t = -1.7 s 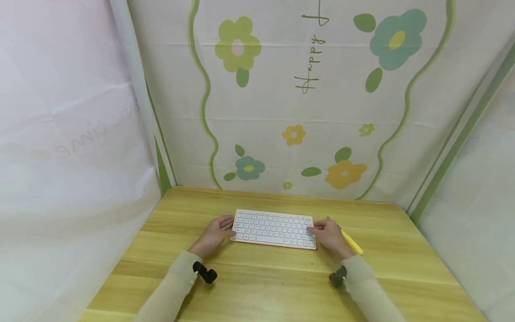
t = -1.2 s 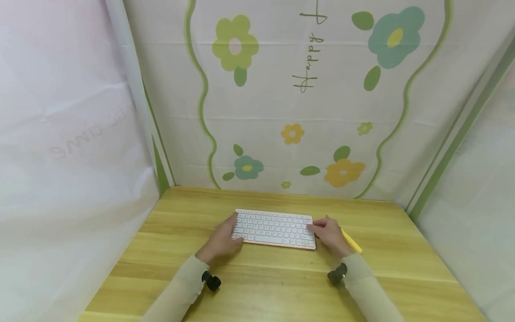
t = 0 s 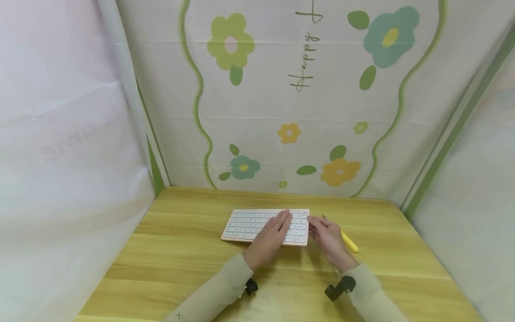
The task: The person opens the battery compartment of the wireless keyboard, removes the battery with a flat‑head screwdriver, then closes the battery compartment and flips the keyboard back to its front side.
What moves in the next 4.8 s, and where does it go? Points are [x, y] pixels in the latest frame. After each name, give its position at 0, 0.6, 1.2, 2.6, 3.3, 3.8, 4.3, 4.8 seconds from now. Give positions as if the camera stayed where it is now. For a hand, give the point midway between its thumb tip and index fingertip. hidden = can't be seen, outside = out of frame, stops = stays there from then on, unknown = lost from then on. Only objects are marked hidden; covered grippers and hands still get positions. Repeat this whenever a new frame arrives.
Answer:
pink and white wireless keyboard: [266, 226] [263, 217] [248, 199] [266, 231] stops
left hand: [285, 228] [277, 213] [246, 191] [227, 233] stops
right hand: [309, 218] [308, 212] [288, 228] [306, 231] [304, 232] [305, 231] [297, 223] [294, 225]

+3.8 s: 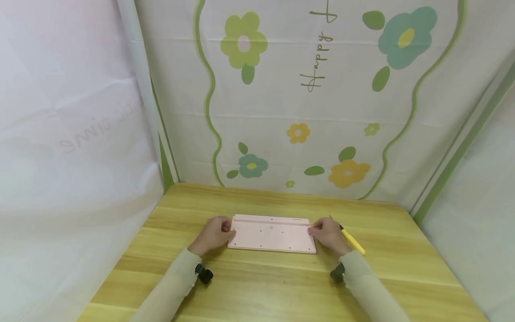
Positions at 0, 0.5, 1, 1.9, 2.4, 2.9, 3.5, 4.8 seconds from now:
right hand: [312, 231] [305, 223] [301, 225] [299, 224] [298, 224] [300, 225] [301, 222] [304, 213]

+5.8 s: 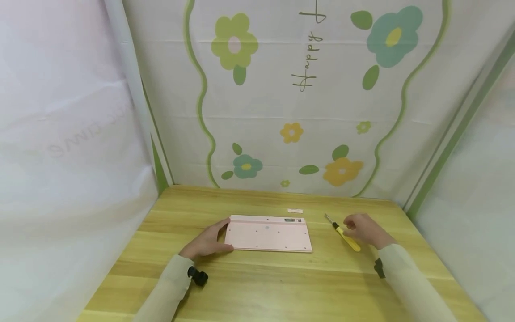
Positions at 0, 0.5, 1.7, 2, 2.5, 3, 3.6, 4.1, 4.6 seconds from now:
yellow-handled screwdriver: [343, 233] [342, 233] [330, 215] [321, 210] [309, 209] [303, 208] [299, 211] [313, 209] [320, 221]
right hand: [346, 231] [346, 239] [335, 222] [325, 216] [313, 214] [309, 213] [303, 214] [317, 216] [322, 223]

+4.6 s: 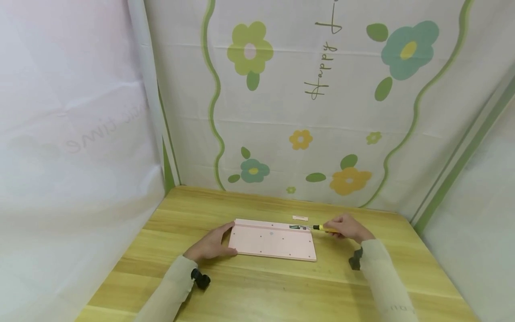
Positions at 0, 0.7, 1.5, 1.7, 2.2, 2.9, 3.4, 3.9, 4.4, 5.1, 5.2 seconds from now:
yellow-handled screwdriver: [327, 229] [341, 230] [338, 241] stops
small green battery: [295, 227] [295, 226] [295, 226] [295, 226] [295, 226] [295, 226] [295, 226] [288, 216] [277, 213] stops
right hand: [328, 232] [342, 234] [338, 244] [338, 244] [328, 233] [301, 231] [299, 231] [293, 219] [282, 214] stops

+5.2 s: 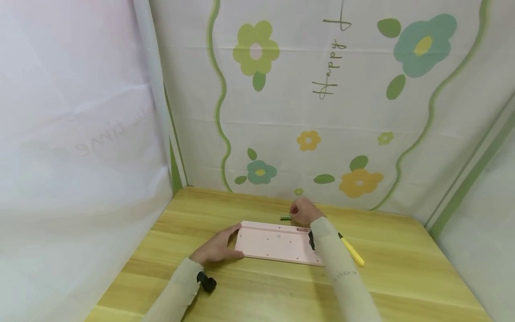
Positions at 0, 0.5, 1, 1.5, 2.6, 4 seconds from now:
right hand: [291, 217] [307, 216] [308, 223] [309, 223] [305, 229] [304, 234]

